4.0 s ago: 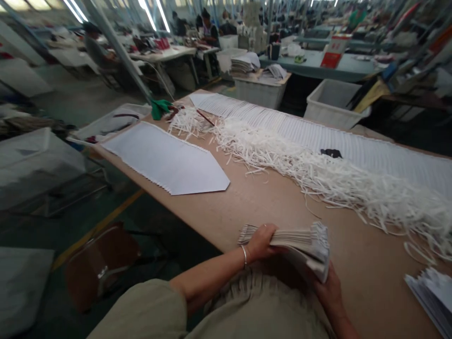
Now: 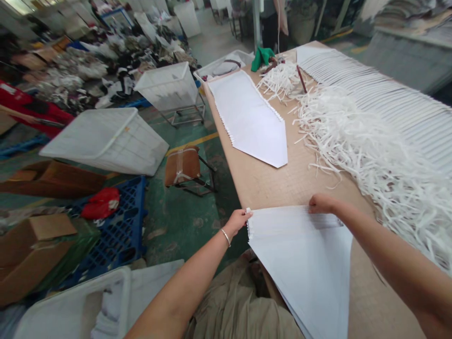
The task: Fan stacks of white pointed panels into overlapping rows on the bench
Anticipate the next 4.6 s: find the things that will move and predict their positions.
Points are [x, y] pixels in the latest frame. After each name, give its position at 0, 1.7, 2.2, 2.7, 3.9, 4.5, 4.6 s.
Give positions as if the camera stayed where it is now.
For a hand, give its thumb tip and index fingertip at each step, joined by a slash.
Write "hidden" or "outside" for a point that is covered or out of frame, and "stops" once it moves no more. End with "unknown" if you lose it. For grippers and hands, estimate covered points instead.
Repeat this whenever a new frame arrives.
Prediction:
stack of white pointed panels: [305, 256] [271, 174] [259, 135] [262, 135] stops
left hand: [254, 213]/[251, 221] [240, 169]/[242, 167] [231, 133]/[236, 138] [236, 135]/[232, 137] [239, 133]/[233, 139] [250, 133]/[256, 127] [250, 134]/[256, 127]
right hand: [311, 212]/[315, 213] [299, 155]/[302, 153] [282, 117]/[285, 122] [273, 118]/[277, 122] [276, 121]/[280, 121] [255, 131]/[263, 123] [255, 132]/[264, 124]

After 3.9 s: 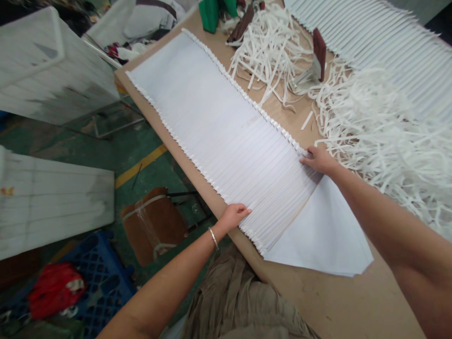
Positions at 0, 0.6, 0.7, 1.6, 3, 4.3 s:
stack of white pointed panels: [307, 217] [307, 224] [310, 226] [326, 237] [321, 237] [323, 243]
left hand: [253, 210]/[243, 219] [273, 206]/[278, 190] [274, 207]/[278, 190] [276, 208]/[281, 190] [267, 197]/[280, 187] [267, 197]/[280, 187]
right hand: [302, 161]/[306, 155] [281, 200]/[291, 180] [283, 203]/[294, 183] [357, 254]/[377, 244] [282, 196]/[291, 181] [328, 198]/[307, 191]

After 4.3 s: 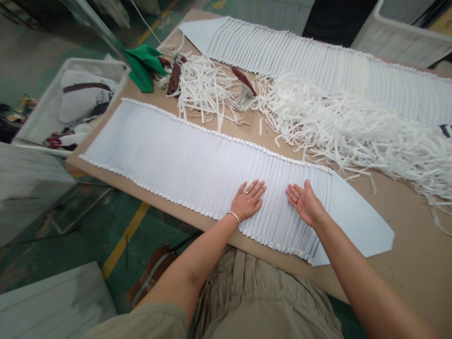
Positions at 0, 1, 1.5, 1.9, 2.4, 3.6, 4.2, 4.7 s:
stack of white pointed panels: [318, 213] [326, 219] [333, 217] [339, 217] [340, 219] [359, 224] stops
left hand: [261, 201]/[267, 188] [271, 207]/[277, 193] [287, 216]/[293, 202] [288, 218]/[294, 201] [289, 219]/[293, 201] [314, 231]/[319, 214] [326, 233]/[331, 217] [326, 232]/[332, 217]
right hand: [302, 178]/[287, 180] [329, 201]/[312, 198] [331, 194]/[313, 193] [329, 190]/[310, 190] [325, 197]/[306, 199] [360, 205]/[341, 208] [334, 227]/[338, 203] [336, 229]/[340, 205]

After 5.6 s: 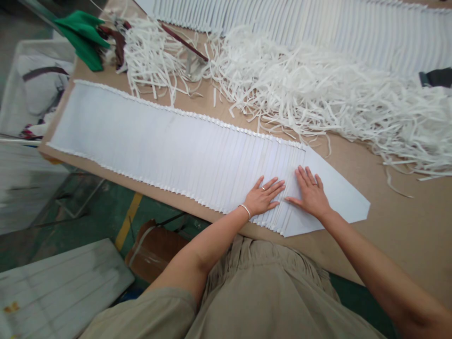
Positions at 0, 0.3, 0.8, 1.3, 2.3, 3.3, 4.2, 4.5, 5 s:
stack of white pointed panels: [298, 191] [301, 192] [306, 193] [309, 194] [313, 197] [311, 194] [308, 195] [307, 197] [302, 197]
left hand: [278, 203]/[285, 187] [278, 203]/[285, 187] [284, 206]/[291, 189] [285, 205]/[291, 188] [290, 209]/[298, 193] [295, 213]/[304, 196] [258, 194]/[261, 177] [258, 197]/[261, 180] [253, 197]/[255, 180]
right hand: [289, 196]/[298, 172] [306, 195]/[311, 177] [300, 189]/[308, 170] [293, 194]/[299, 174] [300, 203]/[307, 180] [305, 206]/[313, 182] [301, 192]/[309, 173] [287, 198]/[291, 179] [281, 196]/[283, 178]

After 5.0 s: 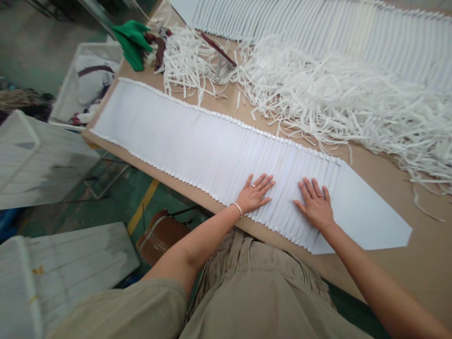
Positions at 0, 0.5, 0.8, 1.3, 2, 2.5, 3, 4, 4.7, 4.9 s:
stack of white pointed panels: [319, 202] [312, 199] [311, 201] [319, 207] [300, 203] [315, 217] [333, 221] [332, 209] [327, 209] [327, 209]
left hand: [267, 197]/[271, 181] [260, 198]/[266, 181] [261, 198]/[266, 181] [264, 203]/[271, 186] [241, 191]/[246, 176] [273, 208]/[281, 195] [296, 199]/[302, 185] [292, 195]/[298, 179] stops
right hand: [296, 200]/[301, 182] [270, 195]/[273, 175] [275, 199]/[277, 180] [285, 202]/[287, 185] [310, 264]/[335, 263] [322, 293]/[345, 289] [357, 315]/[377, 299] [320, 217]/[329, 200] unknown

